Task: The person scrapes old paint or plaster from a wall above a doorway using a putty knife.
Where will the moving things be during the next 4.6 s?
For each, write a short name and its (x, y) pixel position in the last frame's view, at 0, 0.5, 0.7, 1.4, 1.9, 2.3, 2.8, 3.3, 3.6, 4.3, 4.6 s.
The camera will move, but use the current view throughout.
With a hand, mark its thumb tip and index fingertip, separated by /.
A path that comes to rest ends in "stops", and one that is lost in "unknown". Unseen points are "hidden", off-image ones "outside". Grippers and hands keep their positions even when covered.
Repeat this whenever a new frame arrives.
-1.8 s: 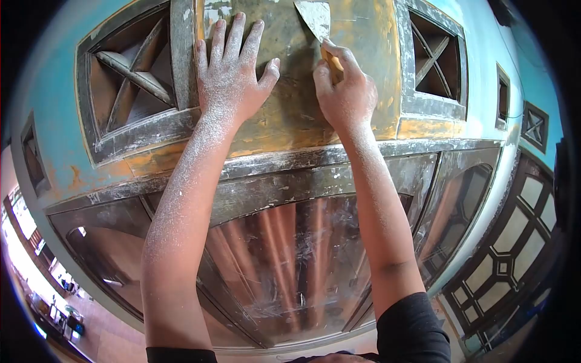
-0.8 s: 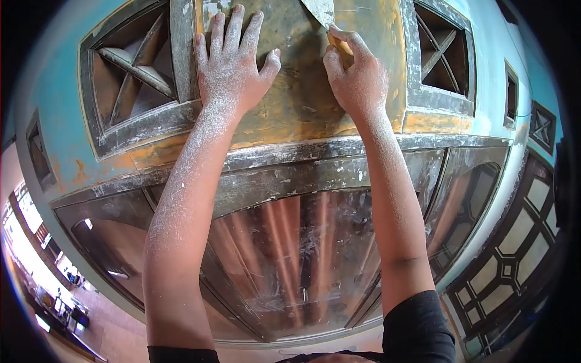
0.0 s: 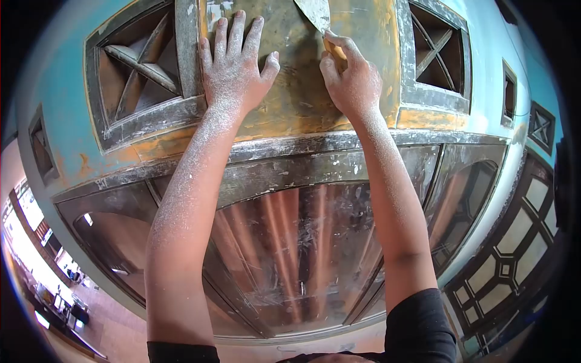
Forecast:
putty knife with yellow handle: (325, 31) (323, 25) (321, 23) (324, 22) (320, 10) (318, 9) (316, 5) (324, 1) outside (344, 18) (344, 14)
right hand: (324, 55)/(327, 36) (323, 49)/(324, 33) (322, 47)/(325, 30) (325, 40)/(328, 29) (320, 27)/(324, 14) (319, 22)/(326, 15) (314, 14)/(321, 8) (319, 9)/outside outside (341, 37)/(349, 23) (343, 28)/(348, 17)

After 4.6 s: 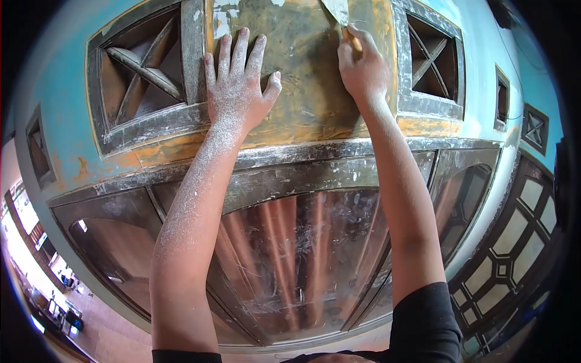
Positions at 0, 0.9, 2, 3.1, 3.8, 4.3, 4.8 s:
putty knife with yellow handle: (346, 25) (360, 1) (374, 14) (401, 12) (424, 22) (431, 27) (424, 17)
right hand: (345, 39)/(350, 28) (358, 8)/outside (364, 30)/(377, 21) (400, 24)/(407, 19) (429, 34)/(433, 32) (432, 38)/(435, 29) (425, 25)/(430, 20)

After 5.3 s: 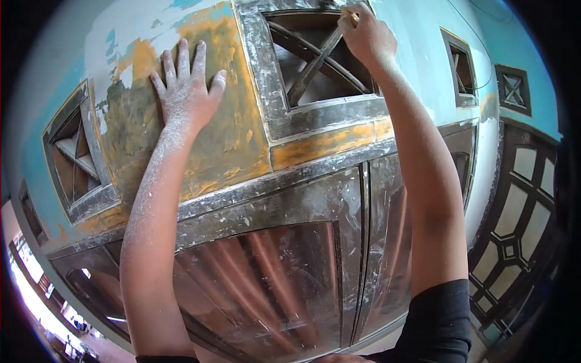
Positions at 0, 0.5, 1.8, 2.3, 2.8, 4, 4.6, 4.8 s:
putty knife with yellow handle: (346, 10) (358, 10) (352, 6) (352, 2) (376, 5) outside outside (383, 9)
left hand: (220, 74)/(206, 41) (233, 78)/(218, 43) unknown
right hand: (348, 13)/(355, 5) (358, 12)/(362, 9) (352, 11)/(353, 8) (357, 9)/(361, 4) (381, 8)/(383, 2) outside outside (388, 15)/(389, 9)

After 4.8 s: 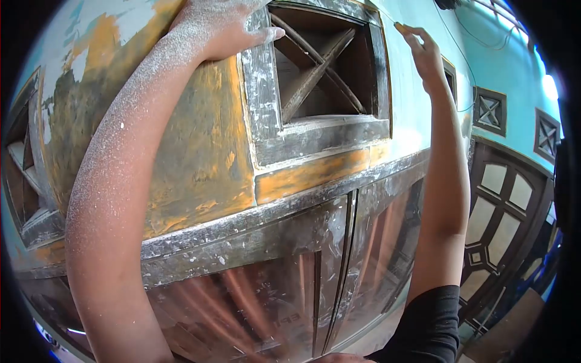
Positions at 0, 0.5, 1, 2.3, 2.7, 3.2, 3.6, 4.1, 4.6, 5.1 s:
putty knife with yellow handle: (397, 25) (387, 5) (262, 9) (126, 82) (106, 70) (92, 85) (87, 89) (95, 109) (104, 131) (116, 154)
left hand: (268, 29)/outside (262, 34)/outside (216, 95)/(210, 42) (102, 224)/(78, 187) (54, 159)/(39, 125) (50, 160)/(35, 129) (49, 162)/(35, 131) (47, 161)/(35, 131) (48, 162)/(35, 131) (73, 209)/(51, 180)
right hand: (401, 33)/(401, 27) (390, 7)/(389, 6) (263, 30)/(279, 9) (134, 87)/(145, 72) (108, 46)/(126, 46) (105, 44)/(110, 32) (101, 50)/(100, 39) (94, 52)/(96, 44) (94, 56)/(95, 45) (111, 145)/(148, 145)

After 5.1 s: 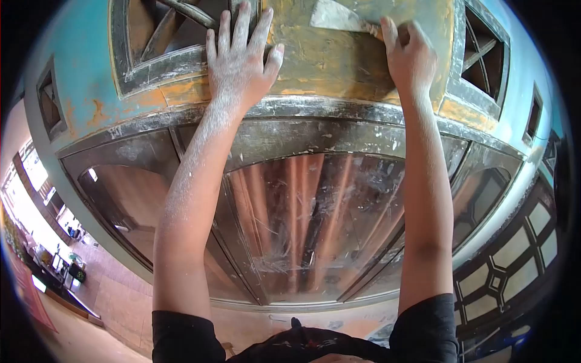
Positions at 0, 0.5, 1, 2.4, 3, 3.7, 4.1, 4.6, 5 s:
putty knife with yellow handle: (368, 27) (341, 125) (297, 102) outside outside outside outside outside outside
left hand: (280, 46)/(271, 8) (262, 94)/(257, 59) (294, 129)/(296, 104) outside outside outside outside outside (213, 7)/outside
right hand: (379, 20)/(399, 38) (356, 127)/(349, 139) (297, 138)/(288, 130) (375, 30)/(387, 7) stops

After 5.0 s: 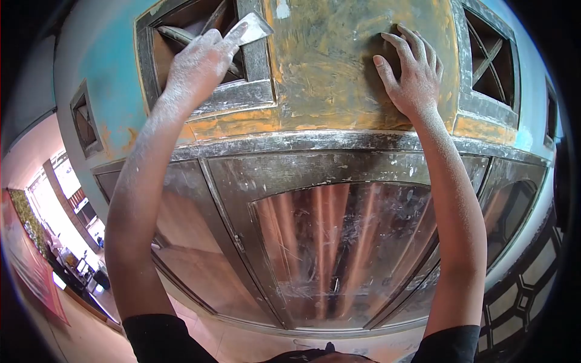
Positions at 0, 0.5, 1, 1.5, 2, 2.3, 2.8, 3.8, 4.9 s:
putty knife with yellow handle: (234, 40) (285, 69) (299, 53) (298, 50) (294, 53) (294, 50) (266, 49) (243, 25) (237, 10)
left hand: (227, 50)/(243, 23) (292, 74)/(280, 46) (308, 52)/(298, 48) (305, 49)/(293, 47) (302, 53)/(294, 45) (303, 52)/(294, 49) (270, 56)/(268, 37) (236, 33)/(252, 16) (228, 15)/outside
right hand: (377, 57)/(386, 32) (376, 57)/(385, 32) (373, 62)/(382, 34) (373, 66)/(383, 37) (375, 68)/(384, 40) (377, 68)/(385, 41) (380, 69)/(387, 44) stops

